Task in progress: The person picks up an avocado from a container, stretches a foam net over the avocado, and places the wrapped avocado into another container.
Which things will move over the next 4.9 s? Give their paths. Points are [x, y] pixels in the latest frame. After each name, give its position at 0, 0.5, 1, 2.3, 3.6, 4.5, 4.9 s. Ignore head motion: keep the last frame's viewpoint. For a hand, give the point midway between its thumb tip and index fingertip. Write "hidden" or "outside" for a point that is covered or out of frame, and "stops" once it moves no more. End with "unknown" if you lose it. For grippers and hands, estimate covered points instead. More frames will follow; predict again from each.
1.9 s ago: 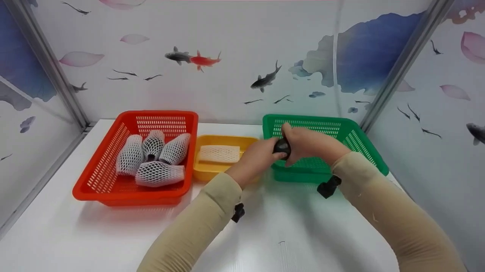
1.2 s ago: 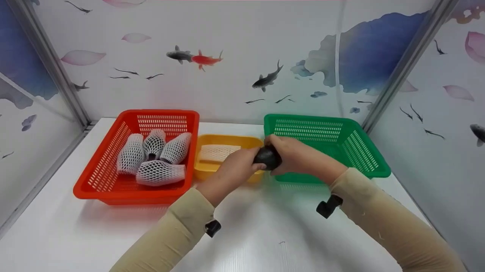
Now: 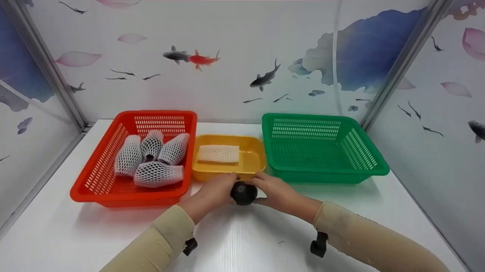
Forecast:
dark avocado: [244, 193] [240, 194] [238, 195] [233, 187] stops
white foam net sleeve: [219, 153] [219, 153] [219, 153] [219, 153] [228, 153] [229, 153] [231, 142]
left hand: [245, 190] [242, 189] [242, 188] [239, 164] [226, 156] [222, 156] [227, 145]
right hand: [251, 194] [247, 195] [246, 196] [246, 172] [242, 161] [242, 159] [244, 151]

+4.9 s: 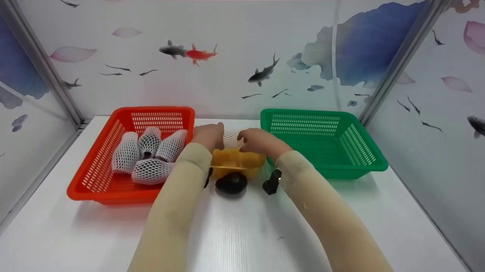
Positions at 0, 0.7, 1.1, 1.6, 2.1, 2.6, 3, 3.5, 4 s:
dark avocado: [232, 183] [232, 183] [232, 183] [230, 184] [230, 186] [240, 189] [253, 195] [272, 187] [271, 189]
white foam net sleeve: [229, 138] [229, 139] [228, 146] [224, 157] [226, 161] [225, 165] [229, 174] [229, 179] [231, 187]
left hand: [225, 142] [227, 141] [226, 151] [222, 160] [222, 166] [217, 175] [223, 181] [224, 185] [226, 189]
right hand: [243, 147] [250, 159] [243, 177] [237, 186] [238, 188] [246, 190] [259, 195] [280, 189] [280, 191]

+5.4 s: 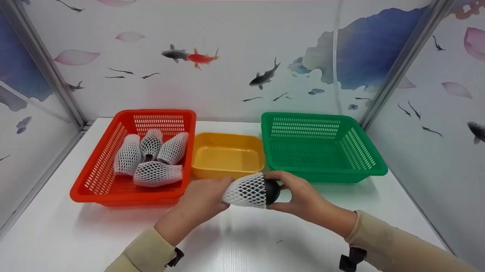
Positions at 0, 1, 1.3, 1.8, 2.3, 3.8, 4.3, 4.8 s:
dark avocado: [263, 191] [255, 186] [251, 189] [246, 188] [248, 189] [248, 188] [252, 175] [242, 171]
white foam net sleeve: [246, 191] [245, 187] [245, 189] [245, 188] [250, 188] [248, 184] [250, 178] [242, 170]
left hand: [236, 196] [239, 191] [240, 190] [245, 188] [250, 188] [242, 172] [245, 182] [238, 169]
right hand: [269, 194] [269, 188] [266, 189] [263, 191] [256, 191] [257, 186] [262, 176] [258, 168]

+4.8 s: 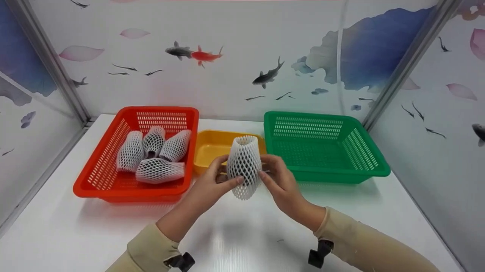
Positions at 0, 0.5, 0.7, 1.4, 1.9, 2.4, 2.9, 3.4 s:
dark avocado: [245, 169] [210, 160] [192, 153] [159, 156] [146, 172] [137, 177] [139, 178] [136, 181]
white foam net sleeve: [245, 168] [210, 157] [192, 151] [162, 156] [150, 172] [141, 177] [142, 178] [136, 181]
left hand: [240, 168] [217, 160] [200, 154] [164, 159] [152, 173] [144, 179] [144, 177] [136, 182]
right hand: [260, 166] [227, 171] [216, 170] [180, 198] stops

